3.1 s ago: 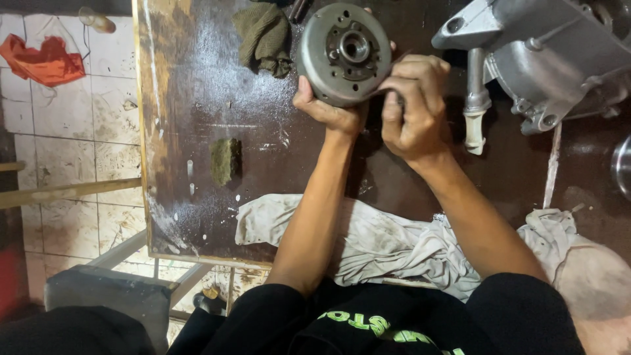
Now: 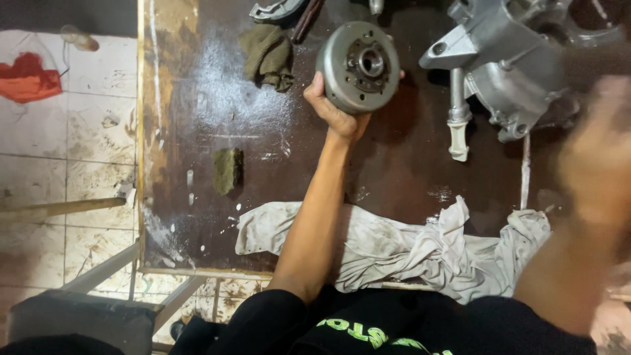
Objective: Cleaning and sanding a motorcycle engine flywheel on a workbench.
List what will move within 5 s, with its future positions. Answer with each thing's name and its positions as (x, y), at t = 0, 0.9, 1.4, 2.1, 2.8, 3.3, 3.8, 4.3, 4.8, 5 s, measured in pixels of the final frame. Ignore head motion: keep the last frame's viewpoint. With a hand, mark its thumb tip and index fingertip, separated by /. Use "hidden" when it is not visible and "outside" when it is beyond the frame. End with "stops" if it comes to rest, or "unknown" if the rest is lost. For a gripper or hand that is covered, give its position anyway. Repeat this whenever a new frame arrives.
round metal flywheel: (361, 67) (363, 73) (341, 64) (343, 70) (364, 77) (364, 75) (367, 83) (363, 83) (375, 82) (375, 82)
curled brown and grey sandpaper: (590, 67) (449, 72) (360, 85) (360, 98) (397, 71) (396, 75) (401, 71) (404, 71) (430, 66) (409, 74)
left hand: (312, 75)/(349, 35) (319, 76)/(355, 43) (308, 89)/(332, 57) (298, 89)/(330, 53) (314, 64)/(366, 55) (320, 55)/(384, 64) (327, 59)/(385, 66) (317, 66)/(374, 59) (325, 67)/(382, 57) (327, 66)/(383, 58)
right hand: (537, 106)/(545, 79) (443, 73)/(449, 66) (364, 103)/(367, 83) (364, 108)/(367, 88) (397, 108)/(392, 88) (402, 111)/(390, 85) (404, 117)/(395, 82) (400, 78)/(423, 34) (429, 58)/(445, 43) (409, 68)/(419, 83)

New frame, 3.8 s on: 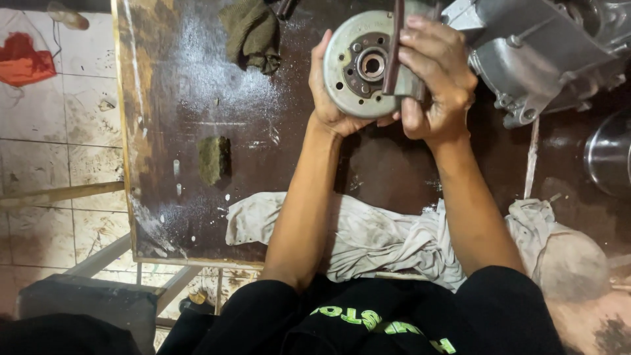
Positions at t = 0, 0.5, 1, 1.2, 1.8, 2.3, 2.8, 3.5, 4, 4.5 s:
round metal flywheel: (368, 64) (364, 63) (377, 62) (377, 62) (381, 62) (376, 59) (370, 53) (362, 52) (362, 53) (348, 50)
curled brown and grey sandpaper: (404, 51) (409, 51) (440, 44) (416, 53) (421, 44) (413, 45) (405, 26) (397, 24) (402, 49) (389, 42)
left hand: (323, 36)/(389, 44) (312, 43)/(378, 35) (321, 45)/(386, 32) (324, 44)/(387, 33) (328, 45)/(389, 33) (325, 40)/(388, 27) (316, 34)/(382, 23) (309, 36)/(369, 21) (308, 40)/(367, 22) (290, 43)/(346, 17)
right hand: (406, 107)/(398, 64) (404, 59)/(432, 6) (438, 35)/(458, 17) (416, 46)/(427, 63) (417, 40)/(429, 65) (411, 41)/(424, 64) (402, 26)/(416, 46) (396, 29)/(411, 44) (393, 42)/(409, 56) (383, 38)/(394, 57)

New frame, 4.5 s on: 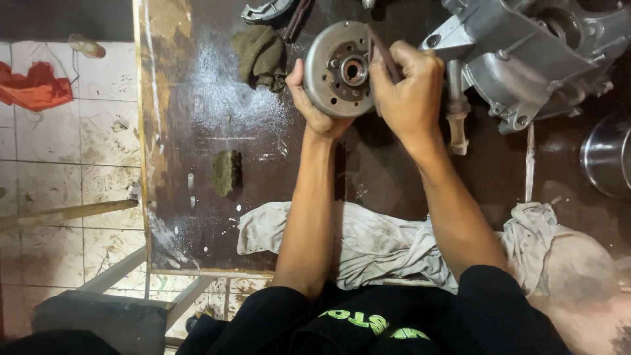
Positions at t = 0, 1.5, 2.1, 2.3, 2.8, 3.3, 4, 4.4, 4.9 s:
round metal flywheel: (345, 70) (346, 83) (346, 76) (349, 82) (352, 81) (352, 80) (353, 74) stops
curled brown and grey sandpaper: (382, 61) (379, 77) (376, 69) (383, 79) (383, 71) (377, 59) (383, 68) stops
left hand: (293, 65)/(342, 41) (292, 72)/(343, 52) (294, 72)/(347, 52) (296, 72)/(347, 55) (300, 72)/(353, 54) (299, 72)/(351, 52) (302, 65)/(352, 46) stops
right hand: (375, 58)/(386, 74) (372, 72)/(393, 76) (371, 68)/(394, 69) (373, 73)/(396, 74) (377, 64)/(404, 64) (375, 56)/(396, 62) (375, 58)/(398, 67) (378, 56)/(400, 64) (382, 55)/(404, 64)

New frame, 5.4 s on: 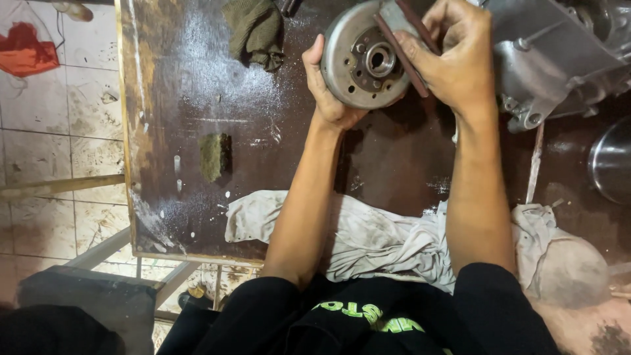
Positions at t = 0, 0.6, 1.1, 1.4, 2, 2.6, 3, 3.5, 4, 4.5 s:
curled brown and grey sandpaper: (407, 43) (405, 48) (402, 37) (396, 37) (401, 37) (397, 47) (399, 55) (407, 54) (399, 41) (401, 42)
left hand: (312, 40)/(372, 22) (308, 42)/(368, 28) (311, 44)/(372, 30) (307, 41)/(371, 30) (312, 41)/(374, 30) (308, 43)/(371, 34) (306, 44)/(367, 32) (309, 43)/(373, 33) (311, 38)/(380, 32) (311, 39)/(375, 27)
right hand: (398, 37)/(423, 38) (392, 41)/(385, 8) (394, 33)/(386, 10) (392, 36)/(385, 2) (394, 29)/(388, 1) (388, 41)/(383, 9) (391, 35)/(382, 3) (394, 39)/(384, 10) (391, 30)/(384, 5) (395, 21)/outside

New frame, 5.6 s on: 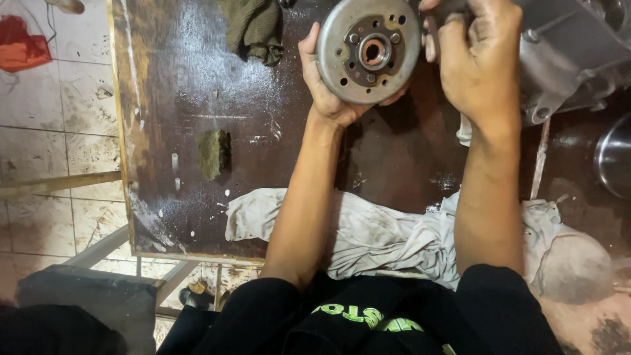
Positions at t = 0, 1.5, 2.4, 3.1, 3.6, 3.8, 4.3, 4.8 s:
curled brown and grey sandpaper: (439, 25) (463, 45) (414, 39) (415, 52) (422, 45) (407, 38) (404, 36) (405, 27)
left hand: (310, 29)/(381, 14) (308, 30)/(387, 7) (304, 35)/(367, 11) (307, 36)/(368, 16) (312, 38)/(378, 18) (307, 36)/(374, 15) (301, 38)/(365, 14) (311, 42)/(375, 22)
right hand: (443, 15)/(439, 5) (444, 43)/(452, 7) (404, 39)/(409, 27) (397, 40)/(414, 32) (400, 32)/(424, 33) (402, 36)/(408, 23) (402, 45)/(404, 36) (403, 30)/(410, 33)

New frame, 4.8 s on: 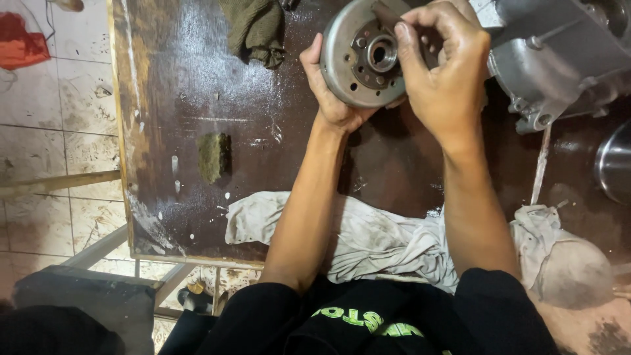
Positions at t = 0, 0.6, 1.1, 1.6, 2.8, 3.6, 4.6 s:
round metal flywheel: (371, 52) (357, 56) (351, 63) (348, 49) (346, 40) (334, 34) (354, 35)
curled brown and grey sandpaper: (404, 28) (423, 38) (418, 35) (390, 51) (371, 65) (372, 40) (385, 37)
left hand: (309, 41)/(373, 21) (299, 30)/(372, 17) (292, 32)/(371, 17) (289, 40)/(351, 9) (290, 35)/(347, 6) (279, 36)/outside (293, 35)/(342, 10)
right hand: (402, 31)/(409, 33) (438, 19)/outside (424, 58)/(438, 23) (388, 57)/(390, 34) (383, 74)/(391, 75) (364, 77)/(381, 61) (354, 89)/(384, 42)

